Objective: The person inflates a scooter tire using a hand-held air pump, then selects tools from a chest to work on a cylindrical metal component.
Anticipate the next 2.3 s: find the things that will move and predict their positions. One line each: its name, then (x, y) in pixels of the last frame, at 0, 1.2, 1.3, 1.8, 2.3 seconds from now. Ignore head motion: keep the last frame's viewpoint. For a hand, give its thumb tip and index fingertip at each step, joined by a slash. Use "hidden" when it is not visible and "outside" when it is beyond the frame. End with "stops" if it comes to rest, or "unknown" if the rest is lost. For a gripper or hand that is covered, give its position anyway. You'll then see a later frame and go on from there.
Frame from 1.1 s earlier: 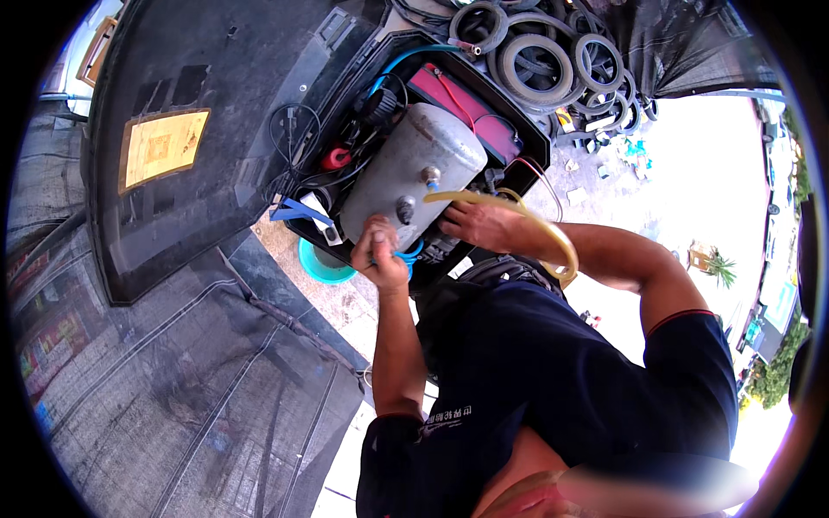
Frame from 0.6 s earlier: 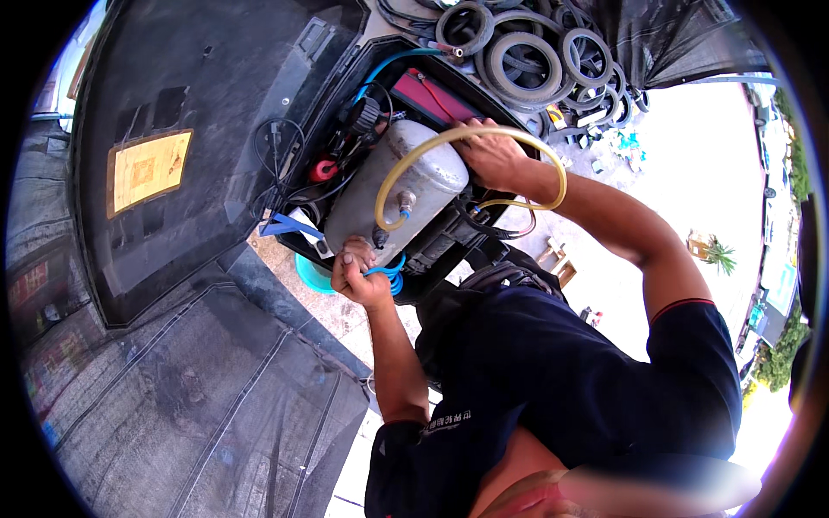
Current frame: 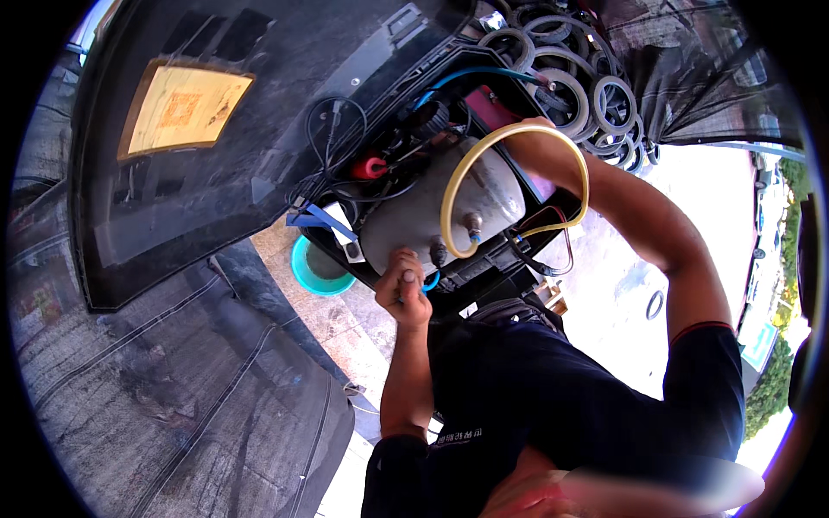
silver metal air tank with yellow hose: (443, 211) (433, 205) (433, 208) (437, 196) (430, 195)
left hand: (408, 274)/(414, 281) (394, 222)/(407, 242) (404, 215)/(416, 235) (414, 216)/(408, 220) (428, 259)/(378, 238)
right hand: (516, 148)/(516, 146) (436, 143)/(436, 130) (460, 150)/(452, 138) (479, 257)/(464, 238) (475, 244)/(452, 237)

